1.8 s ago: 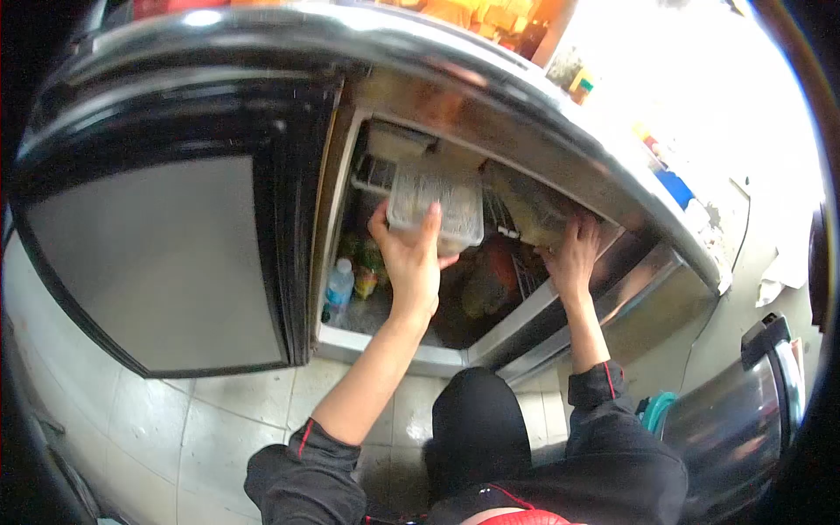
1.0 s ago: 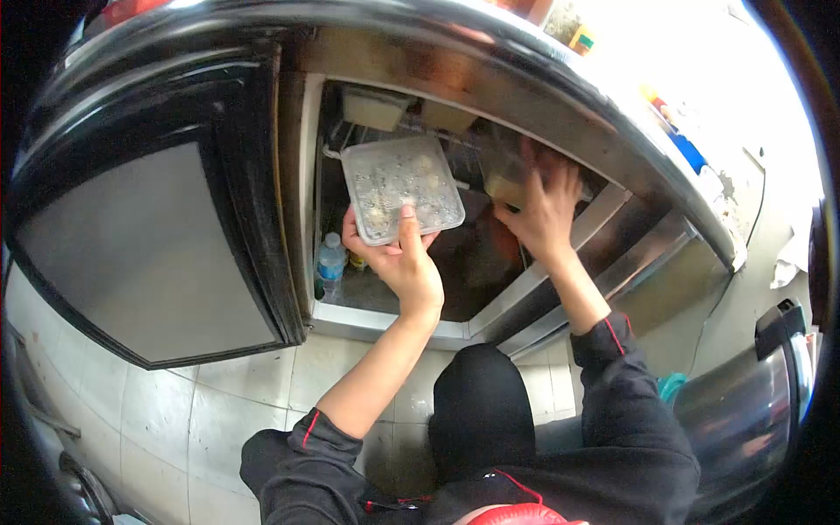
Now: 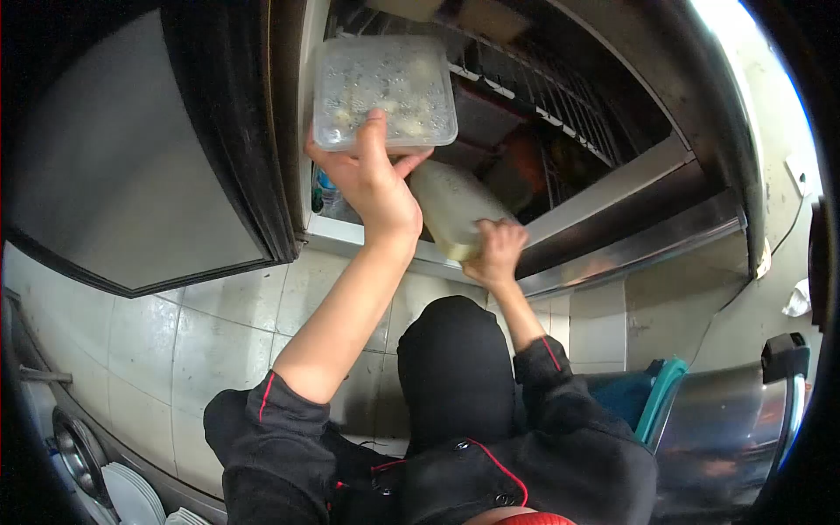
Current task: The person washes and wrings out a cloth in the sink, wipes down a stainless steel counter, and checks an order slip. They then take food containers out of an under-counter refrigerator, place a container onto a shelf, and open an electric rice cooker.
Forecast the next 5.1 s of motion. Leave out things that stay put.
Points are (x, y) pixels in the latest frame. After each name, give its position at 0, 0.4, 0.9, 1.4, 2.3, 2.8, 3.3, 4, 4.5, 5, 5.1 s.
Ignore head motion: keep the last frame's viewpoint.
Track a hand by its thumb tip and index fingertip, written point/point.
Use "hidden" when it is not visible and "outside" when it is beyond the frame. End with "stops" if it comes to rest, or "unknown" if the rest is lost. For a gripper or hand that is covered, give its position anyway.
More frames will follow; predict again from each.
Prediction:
small square clear lidded container: (385, 92) (430, 106) (558, 123) hidden hidden hidden hidden hidden hidden hidden hidden
large rectangular clear container of yellow food: (459, 210) (460, 202) (431, 194) (431, 194) (431, 194) (431, 194) (436, 192) (451, 210) (603, 181) (568, 97) (574, 98)
left hand: (379, 113)/(330, 111) (425, 126)/(375, 119) (534, 140)/(503, 102) (489, 128)/(490, 124) (444, 114)/(458, 119) (424, 160)/(424, 163) (414, 208)/(402, 203) (372, 234)/(401, 226) (525, 166)/(523, 139) (567, 230)/(581, 194) (544, 207)/(558, 187)
right hand: (472, 254)/(481, 222) (446, 257)/(450, 232) (555, 159)/(590, 124) (540, 4)/outside (556, 46)/(558, 34) (566, 87)/(564, 72) (452, 212)/(452, 209) (556, 245)/(514, 204) (667, 277)/(641, 237) (578, 167)/(628, 151) (560, 141)/(608, 122)

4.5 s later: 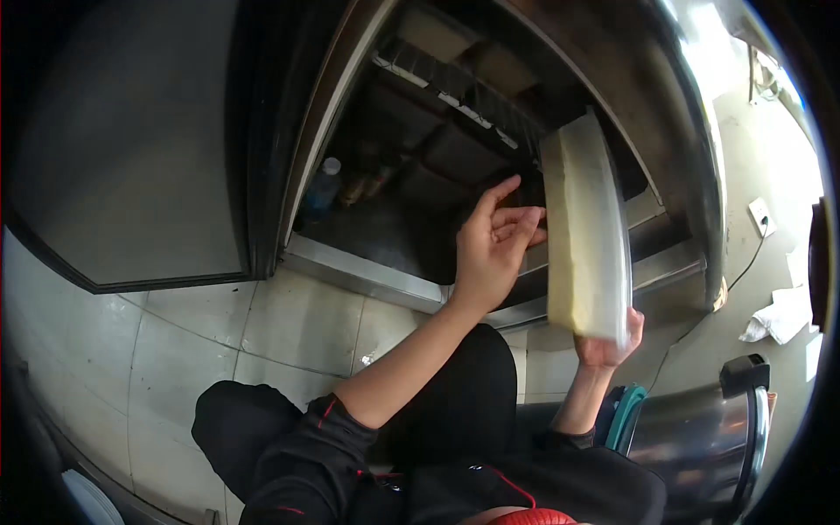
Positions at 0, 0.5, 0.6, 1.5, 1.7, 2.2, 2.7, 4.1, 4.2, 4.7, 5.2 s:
large rectangular clear container of yellow food: (587, 230) (570, 156) (570, 155) hidden hidden hidden hidden hidden hidden hidden hidden
red-lidded tub with a round mark on the lid: (400, 115) (400, 115) (400, 115) (400, 115) hidden hidden hidden (338, 295) (338, 297) (360, 281) (461, 190)
plain red-lidded plastic tub: (466, 155) (466, 155) (466, 155) (466, 155) hidden hidden hidden (464, 139) (463, 149) (431, 287) (399, 356)
left hand: (538, 216)/(530, 189) (566, 272)/(577, 242) (547, 252)/(557, 235) (435, 169)/(437, 171) (452, 136)/(453, 138) (445, 160)/(446, 159) (479, 133)/(481, 128) (291, 339)/(288, 330) (290, 330)/(282, 320) (295, 295)/(290, 260) (418, 184)/(418, 164)
right hand: (636, 312)/(615, 278) (570, 217)/(616, 207) (553, 191)/(597, 179) (509, 142)/(500, 128) (559, 197)/(535, 180) (522, 176)/(524, 166) (550, 170)/(549, 159) (543, 120)/(534, 105) (550, 133)/(541, 118) (515, 322)/(515, 312) (467, 384)/(476, 382)

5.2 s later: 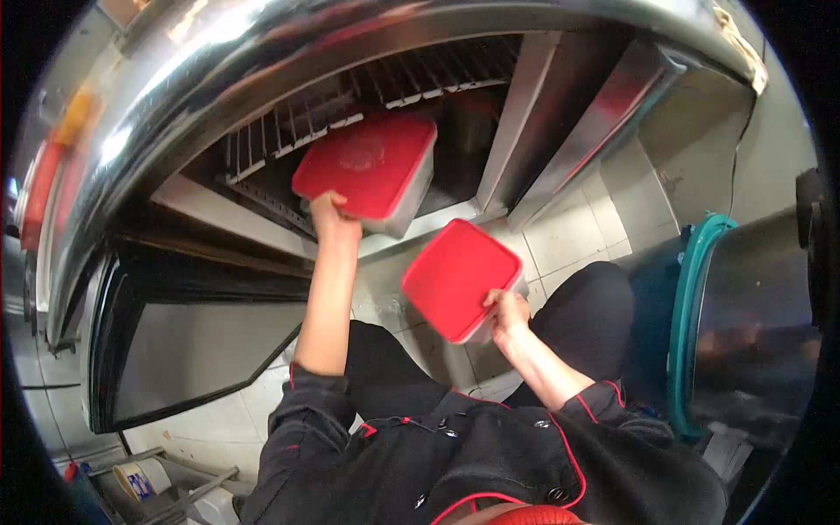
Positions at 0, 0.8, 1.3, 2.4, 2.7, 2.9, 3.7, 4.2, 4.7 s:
red-lidded tub with a round mark on the lid: (367, 171) (406, 89) hidden hidden hidden hidden hidden hidden hidden
plain red-lidded plastic tub: (463, 281) (439, 275) (376, 354) hidden hidden hidden outside outside outside
steel refrigerator door with black seal: (190, 344) (190, 344) (154, 346) hidden hidden hidden hidden hidden hidden
left hand: (339, 194)/(335, 173) (426, 153)/(428, 147) (74, 362)/(77, 359) outside/(238, 474) (197, 499)/(192, 492) (178, 521)/outside (176, 522)/outside unknown
right hand: (488, 299)/(494, 294) (463, 292)/(477, 288) (418, 328)/(415, 322) unknown

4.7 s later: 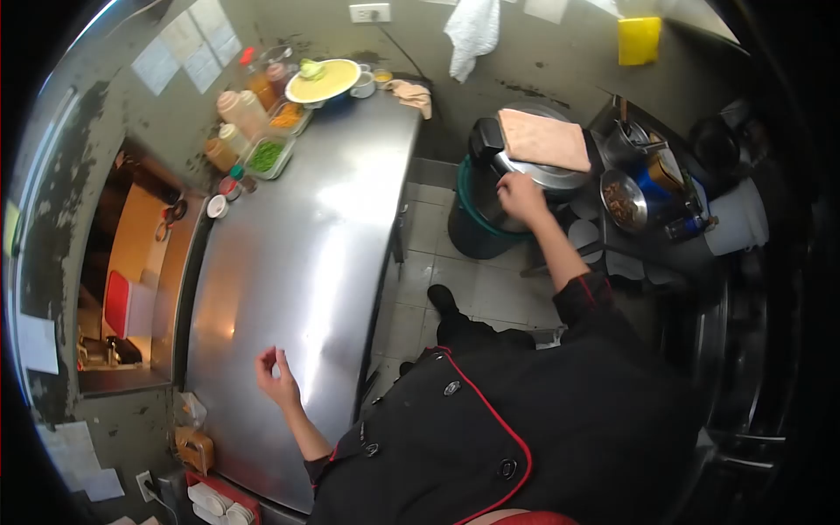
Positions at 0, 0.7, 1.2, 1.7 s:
peach cloth: (543, 139) (440, 152) (381, 159) (396, 135)
silver rice cooker lid: (538, 151) (538, 151) (588, 102) (615, 82)
left hand: (280, 352)/(276, 350) (421, 173)/(423, 172) (367, 184)/(344, 173) (363, 166)/(334, 154)
right hand: (502, 194)/(501, 186) (477, 139)/(470, 129) (578, 70)/(592, 67) (624, 78)/(624, 68)

